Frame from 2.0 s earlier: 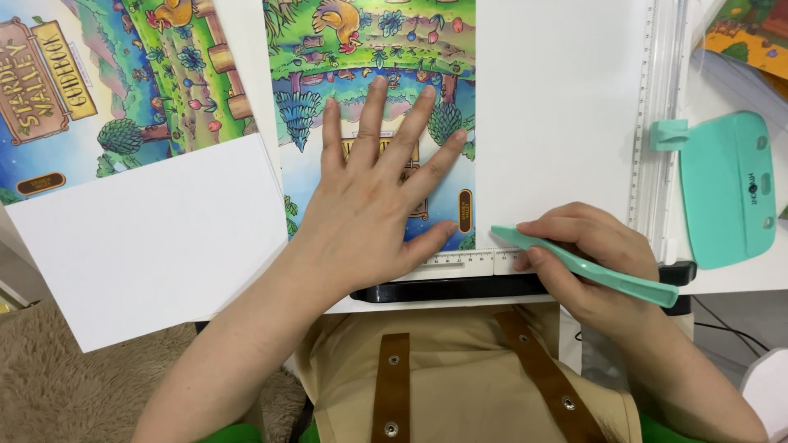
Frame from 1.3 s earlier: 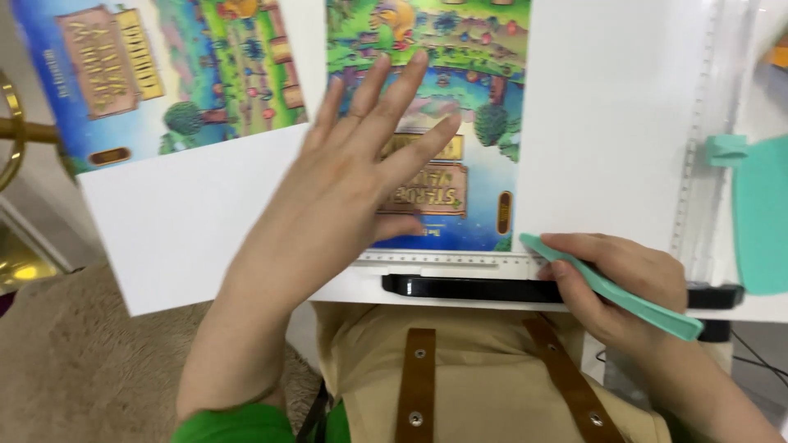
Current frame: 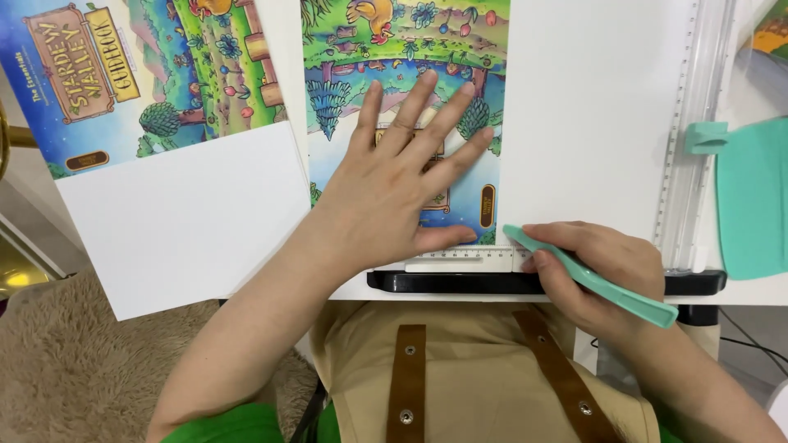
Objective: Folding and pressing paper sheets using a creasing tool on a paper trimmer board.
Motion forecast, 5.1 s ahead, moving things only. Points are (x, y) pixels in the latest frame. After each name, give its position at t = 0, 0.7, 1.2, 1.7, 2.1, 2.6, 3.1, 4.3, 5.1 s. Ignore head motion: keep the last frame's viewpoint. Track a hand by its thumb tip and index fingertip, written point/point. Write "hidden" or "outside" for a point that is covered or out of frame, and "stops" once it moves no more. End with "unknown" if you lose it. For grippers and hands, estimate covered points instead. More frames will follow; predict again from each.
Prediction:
teal plastic creasing tool: (589, 278) (587, 279) (587, 275) (581, 266) (581, 267) (582, 267) (587, 271) (558, 286) (556, 285)
left hand: (480, 240)/(496, 129) (478, 235)/(508, 143) (475, 237)/(506, 140) stops
right hand: (539, 249)/(528, 230) (538, 250)/(526, 233) (539, 247)/(527, 231) (540, 250)/(536, 234) (538, 249)/(534, 233) (541, 244)/(537, 232) (538, 251)/(538, 229) (514, 251)/(511, 256) (513, 250)/(512, 256)

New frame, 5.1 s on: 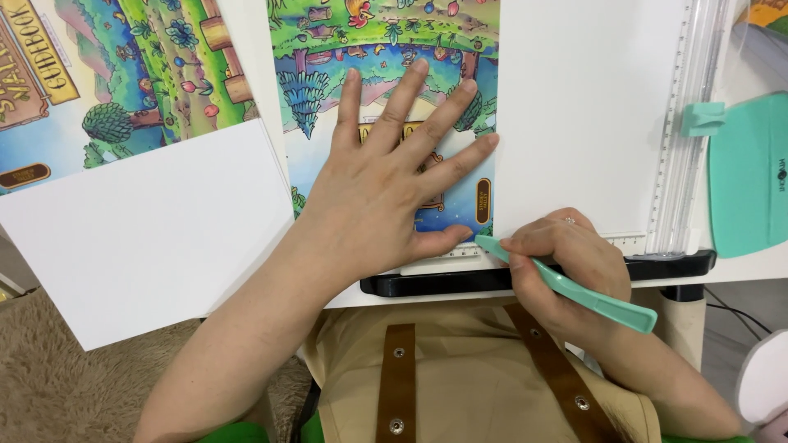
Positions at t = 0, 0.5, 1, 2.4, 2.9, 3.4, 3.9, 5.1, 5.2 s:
teal plastic creasing tool: (563, 285) (561, 281) (568, 266) (569, 279) (553, 296) (547, 302) (546, 278) (579, 285) (579, 284)
right hand: (516, 250)/(514, 256) (513, 244)/(511, 246) (524, 233)/(522, 226) (518, 247)/(515, 249) (510, 256)/(507, 256) (508, 257)/(503, 258) (506, 233)/(508, 237) (528, 250)/(519, 249) (528, 248)/(520, 247)

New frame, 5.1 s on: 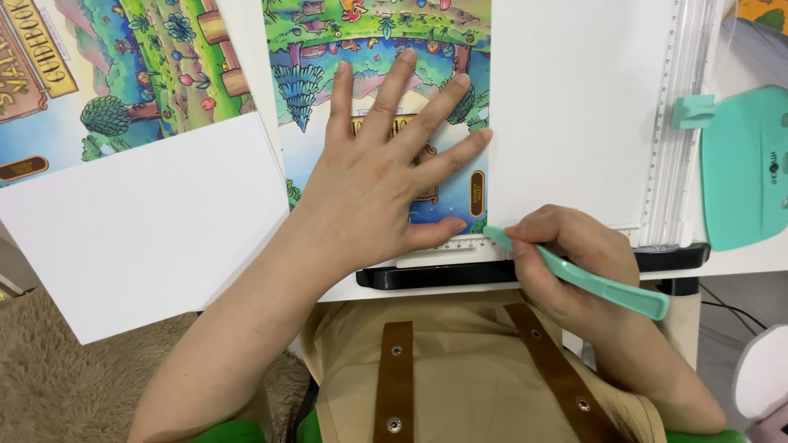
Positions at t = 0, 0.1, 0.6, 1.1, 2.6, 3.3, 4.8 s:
teal plastic creasing tool: (573, 274) (572, 273) (566, 277) (562, 278) (576, 260) (566, 259) (561, 167)
left hand: (468, 229)/(490, 133) (467, 230)/(491, 133) (468, 229)/(491, 134) (466, 232)/(491, 136) (466, 231)/(491, 134) (465, 232)/(490, 138) (466, 239)/(468, 120)
right hand: (522, 241)/(513, 240) (522, 238)/(514, 238) (516, 247)/(509, 242) (514, 238)/(511, 242) (518, 233)/(515, 235) (515, 223)/(514, 222) (509, 138)/(512, 146)

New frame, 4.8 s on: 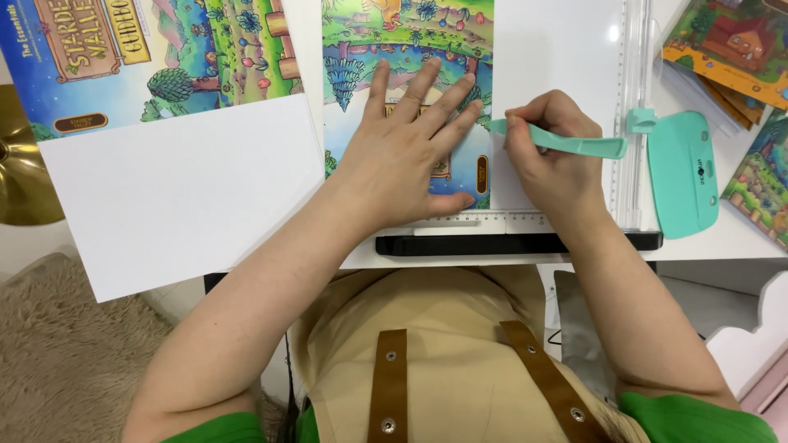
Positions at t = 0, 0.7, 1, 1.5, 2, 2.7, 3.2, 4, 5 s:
teal plastic creasing tool: (553, 140) (598, 209) (664, 190) (586, 204) (597, 204) (592, 205) (562, 222) (543, 239) (538, 195)
left hand: (477, 202)/(481, 103) (473, 201)/(495, 122) (474, 199)/(495, 120) (473, 198)/(497, 120) (471, 193)/(494, 137) (495, 279)/(515, 187) (472, 221)/(500, 196) (487, 261)/(511, 188) (509, 292)/(514, 184)
right hand: (513, 118)/(515, 125) (561, 188)/(561, 171) (660, 178)/(635, 147) (573, 197)/(562, 161) (583, 195)/(574, 160) (577, 193)/(565, 165) (537, 202)/(518, 198) (524, 214)/(513, 207) (528, 166)/(509, 157)

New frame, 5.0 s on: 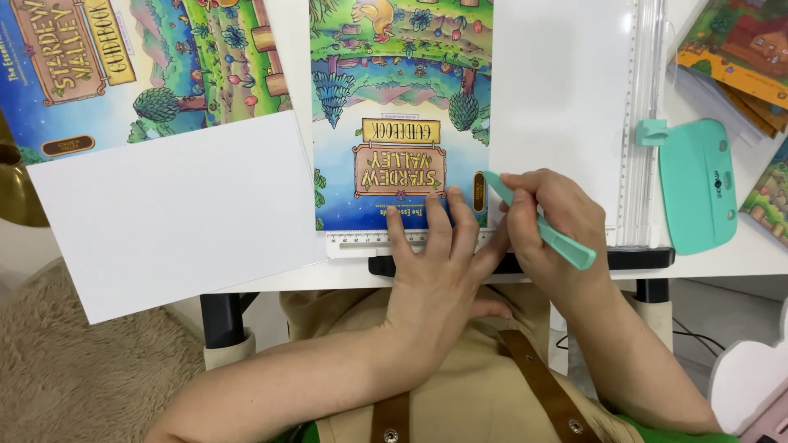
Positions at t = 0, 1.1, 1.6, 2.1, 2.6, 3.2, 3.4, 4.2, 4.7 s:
teal plastic creasing tool: (538, 223) (562, 258) (547, 267) (539, 232) (537, 187) (543, 137) (544, 111) (545, 23) (536, 7)
left hand: (509, 316)/(513, 209) (509, 317)/(498, 219) (505, 306)/(488, 228) (504, 311)/(513, 209) (505, 313)/(511, 212) (506, 315)/(509, 214) (505, 315)/(510, 214) (507, 319)/(513, 216) (509, 323)/(517, 221)
right hand: (527, 192)/(508, 182) (537, 229)/(517, 225) (528, 237)/(507, 232) (527, 199)/(509, 191) (524, 152)/(509, 147) (528, 103)/(509, 105) (528, 79)/(511, 86) outside/(511, 13) outside

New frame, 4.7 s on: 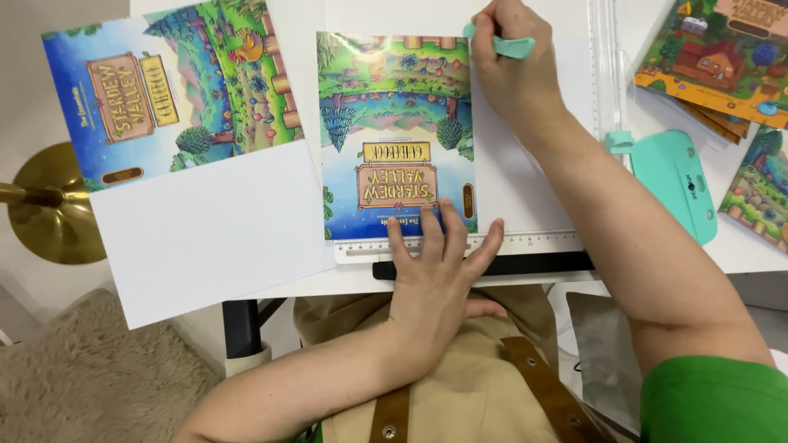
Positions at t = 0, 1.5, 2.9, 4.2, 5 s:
teal plastic creasing tool: (497, 43) (525, 253) (513, 149) hidden (566, 213)
left hand: (504, 320)/(499, 220) (491, 303)/(476, 233) (501, 310)/(502, 212) (500, 313)/(504, 213) (503, 310)/(506, 203)
right hand: (489, 19)/(478, 35) (503, 229)/(502, 238) (491, 124)/(499, 135) (493, 25)/(482, 41) (525, 210)/(527, 189)

